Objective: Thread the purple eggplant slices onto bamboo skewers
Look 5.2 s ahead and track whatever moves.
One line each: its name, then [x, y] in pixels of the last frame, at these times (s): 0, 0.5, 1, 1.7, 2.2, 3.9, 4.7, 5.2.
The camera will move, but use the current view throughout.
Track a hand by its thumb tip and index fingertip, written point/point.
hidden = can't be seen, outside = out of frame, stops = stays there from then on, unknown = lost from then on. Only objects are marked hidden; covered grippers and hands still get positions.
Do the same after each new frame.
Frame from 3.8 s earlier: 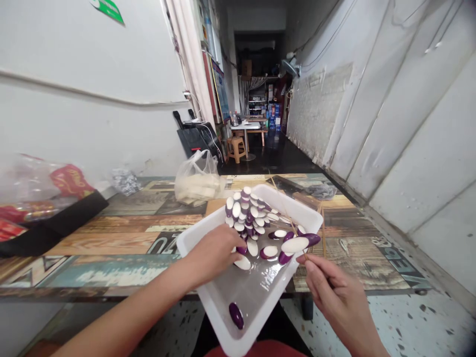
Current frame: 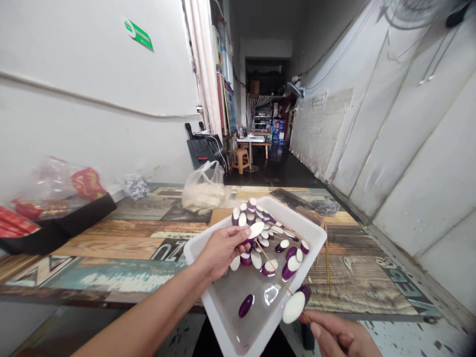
white plastic tray of eggplant slices: [255, 270] [255, 270] [255, 270] [257, 267] [242, 233] [235, 222] stops
bamboo skewer with eggplant: hidden hidden hidden [312, 209] [277, 180] [298, 216] [297, 217] [299, 225]
purple eggplant slice: [256, 230] [256, 232] [271, 251] [320, 203] [279, 178] [299, 214] [298, 216] [299, 222]
left hand: [252, 231]/[255, 230] [253, 235]/[252, 238] [269, 253]/[265, 260] [274, 259]/[275, 234] [261, 208]/[265, 210] [205, 273]/[212, 258] [220, 274]/[223, 260] [209, 283]/[214, 268]

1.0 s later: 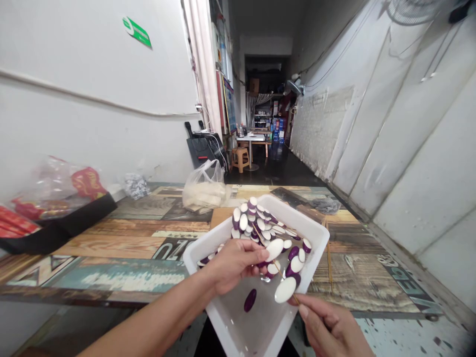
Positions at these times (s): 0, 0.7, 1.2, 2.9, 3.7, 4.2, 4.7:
white plastic tray of eggplant slices: [257, 270] [258, 267] [243, 233] [237, 221] stops
bamboo skewer with eggplant: hidden [314, 207] [278, 179] [299, 215] [298, 215] [300, 223] [301, 222]
purple eggplant slice: [274, 250] [322, 201] [280, 176] [300, 212] [300, 214] [300, 221] [301, 219]
wooden cutting board: [257, 229] [257, 229] [257, 229] [257, 229] [257, 229] [257, 229] [256, 248]
left hand: [271, 252]/[267, 259] [276, 258]/[277, 233] [263, 207]/[266, 208] [207, 272]/[214, 257] [222, 273]/[224, 258] [211, 282]/[216, 266] [246, 296]/[255, 284]

